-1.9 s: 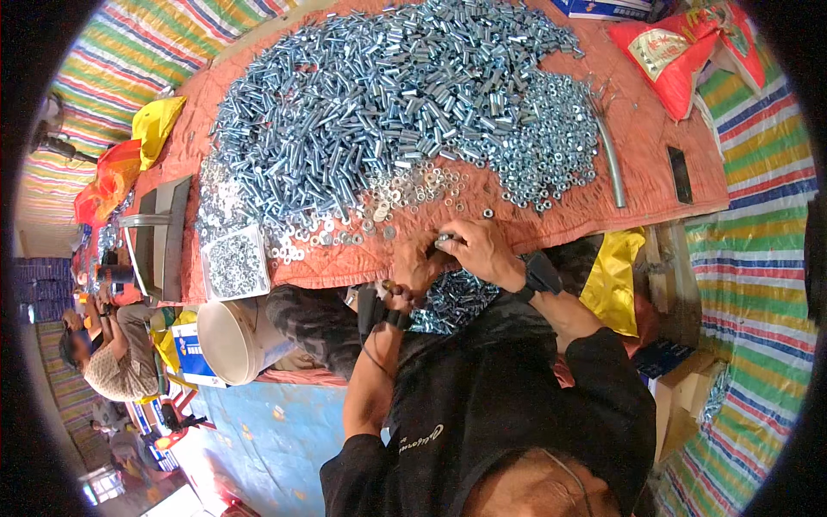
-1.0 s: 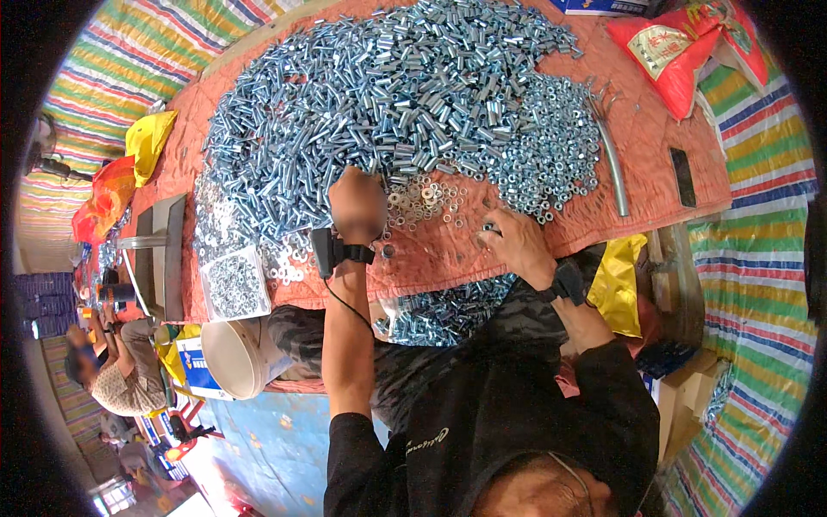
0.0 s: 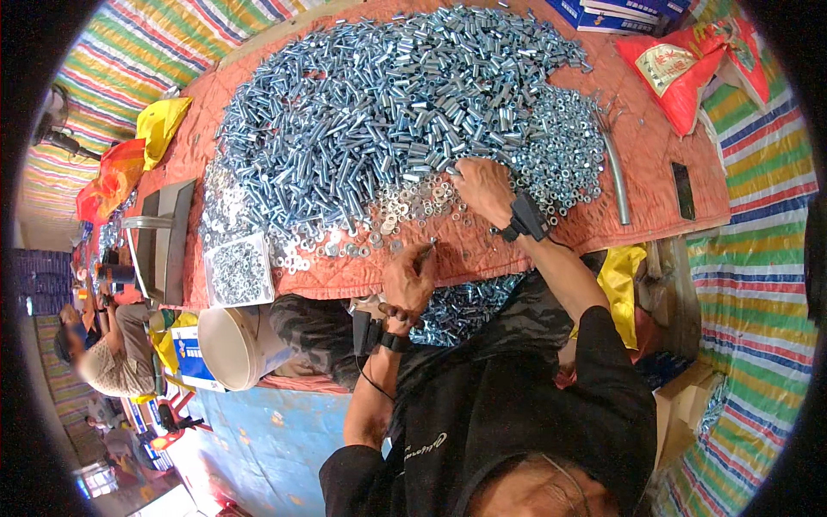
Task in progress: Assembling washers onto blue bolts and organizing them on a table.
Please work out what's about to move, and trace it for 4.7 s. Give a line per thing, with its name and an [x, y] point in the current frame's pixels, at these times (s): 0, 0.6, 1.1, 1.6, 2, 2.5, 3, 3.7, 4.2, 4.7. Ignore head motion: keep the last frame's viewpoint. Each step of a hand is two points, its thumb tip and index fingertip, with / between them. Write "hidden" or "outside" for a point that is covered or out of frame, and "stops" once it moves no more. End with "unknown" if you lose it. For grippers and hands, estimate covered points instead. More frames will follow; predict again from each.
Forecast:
blue steel bolt: [425, 249] [435, 230] [438, 233] [439, 230] [434, 240] stops
blue metal sleeve: [452, 172] [455, 204] [447, 218] [450, 218] [437, 239] [433, 240] [433, 243] [434, 243] hidden hidden
flat silver washer: hidden hidden hidden hidden hidden [470, 202] [465, 200] [454, 220] [442, 233] [440, 233]
left hand: [432, 253]/[427, 245] [443, 234]/[442, 225] [445, 233]/[444, 225] [442, 239]/[438, 221] [436, 238]/[436, 228] [437, 242]/[437, 230] [442, 241]/[439, 232] [445, 241]/[437, 238] stops
right hand: [458, 175]/[464, 171] [460, 211]/[452, 209] [451, 226]/[448, 217] [455, 223]/[450, 215] [449, 242]/[448, 233] [473, 203]/[473, 195] [469, 205]/[462, 198] [455, 223]/[451, 215] [445, 228]/[444, 231] [439, 226]/[442, 229]

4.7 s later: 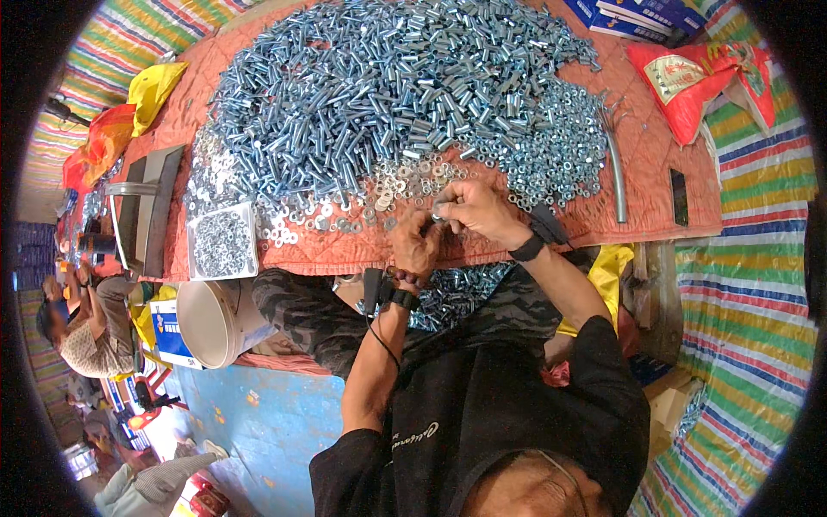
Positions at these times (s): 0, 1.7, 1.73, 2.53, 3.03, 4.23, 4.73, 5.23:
right hand: [438, 207]/[439, 210] [443, 222]/[446, 207] [443, 222]/[447, 208] [439, 243]/[449, 224] [436, 240]/[444, 230] [453, 222]/[437, 211] [449, 220]/[441, 211] [441, 221]/[437, 205]

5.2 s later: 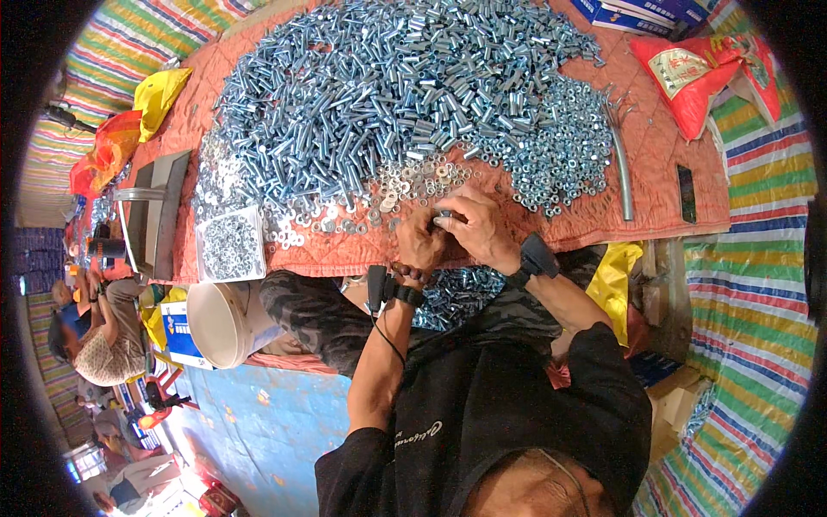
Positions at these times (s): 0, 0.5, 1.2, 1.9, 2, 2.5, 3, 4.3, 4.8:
blue steel bolt: [439, 217] [444, 218] [444, 216] [446, 219] [443, 218] [443, 218] [443, 217] [463, 202] [470, 186]
left hand: [440, 223]/[438, 213] [443, 223]/[440, 216] [445, 224]/[439, 216] [446, 223]/[441, 217] [444, 223]/[440, 217] [440, 223]/[440, 213] [444, 221]/[440, 213] [461, 207]/[459, 189] [468, 199]/[464, 184]
right hand: [446, 221]/[442, 205] [452, 209]/[448, 204] [450, 222]/[445, 205] [446, 234]/[456, 226] [443, 245]/[448, 226] [446, 226]/[450, 211] [443, 222]/[449, 209] [460, 204]/[469, 196] [470, 199]/[464, 191]

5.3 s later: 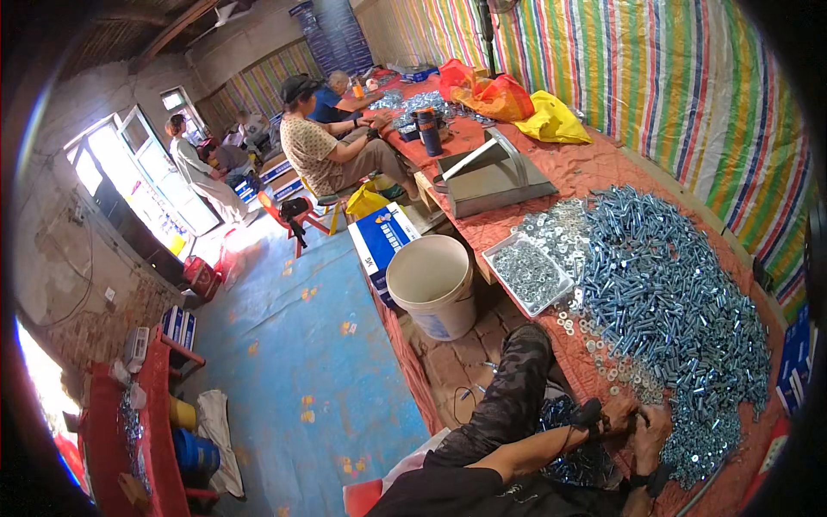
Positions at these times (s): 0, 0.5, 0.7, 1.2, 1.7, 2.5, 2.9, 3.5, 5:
right hand: [641, 418]/[645, 408] [639, 417]/[645, 411] [637, 414]/[647, 413] [640, 420]/[647, 415] [639, 414]/[645, 419] [641, 420]/[642, 410] [642, 422]/[647, 414] [638, 423]/[647, 413] [588, 328]/[581, 323]

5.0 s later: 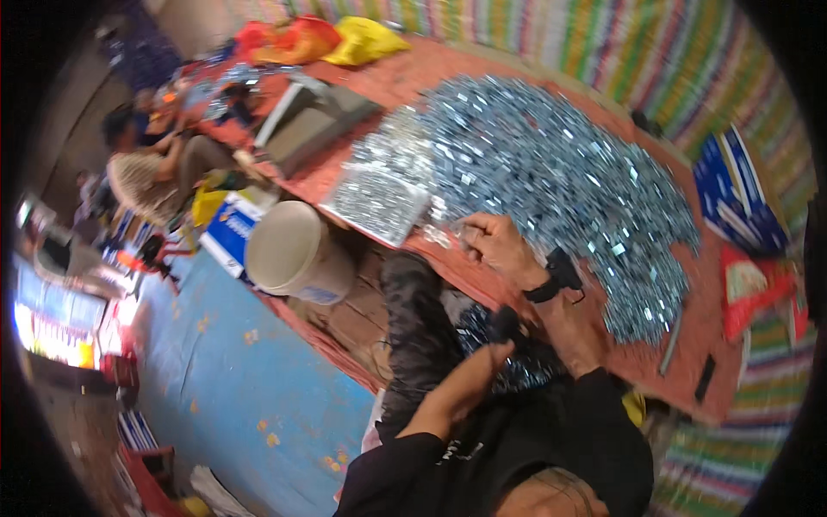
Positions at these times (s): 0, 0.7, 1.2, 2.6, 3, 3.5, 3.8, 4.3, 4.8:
right hand: [467, 233]/[459, 230] [563, 294]/[559, 292] [559, 315]/[566, 300] [558, 306]/[565, 298] [555, 305]/[565, 302] [556, 304]/[565, 300] stops

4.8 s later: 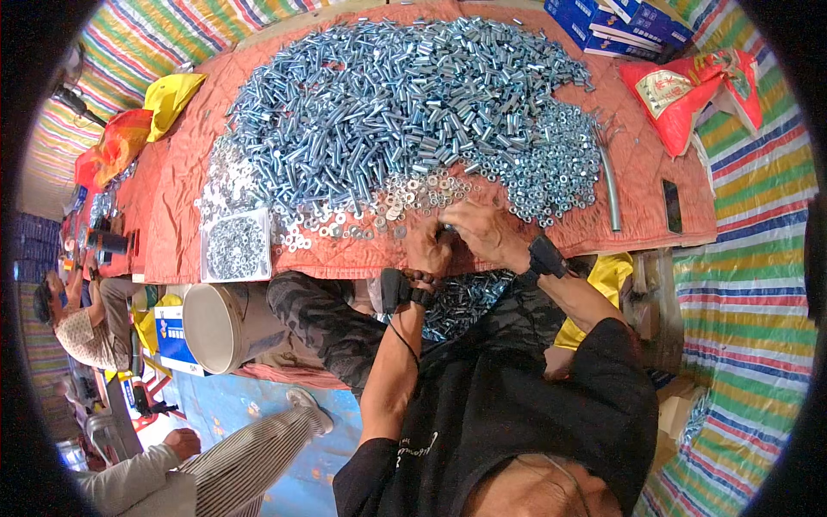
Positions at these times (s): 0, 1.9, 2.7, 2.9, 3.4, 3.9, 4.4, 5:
blue steel bolt: [446, 229] [430, 223] [445, 228] [450, 227] [448, 228] [450, 225] [449, 229] [448, 234]
blue hex nut: hidden hidden hidden [484, 174] [454, 222] [454, 219] [451, 225] [450, 231]
left hand: [446, 233]/[445, 221] [435, 228]/[425, 225] [447, 232]/[440, 228] [451, 231]/[442, 230] [451, 233]/[446, 218] [448, 233]/[448, 218] [450, 233]/[444, 229] [448, 234]/[446, 226]
right hand: [450, 233]/[446, 218] [599, 271]/[594, 269] [490, 180]/[492, 177] [484, 178]/[490, 174] [457, 220]/[457, 214] [449, 228]/[455, 217] [447, 247]/[454, 231] [452, 255]/[453, 237]

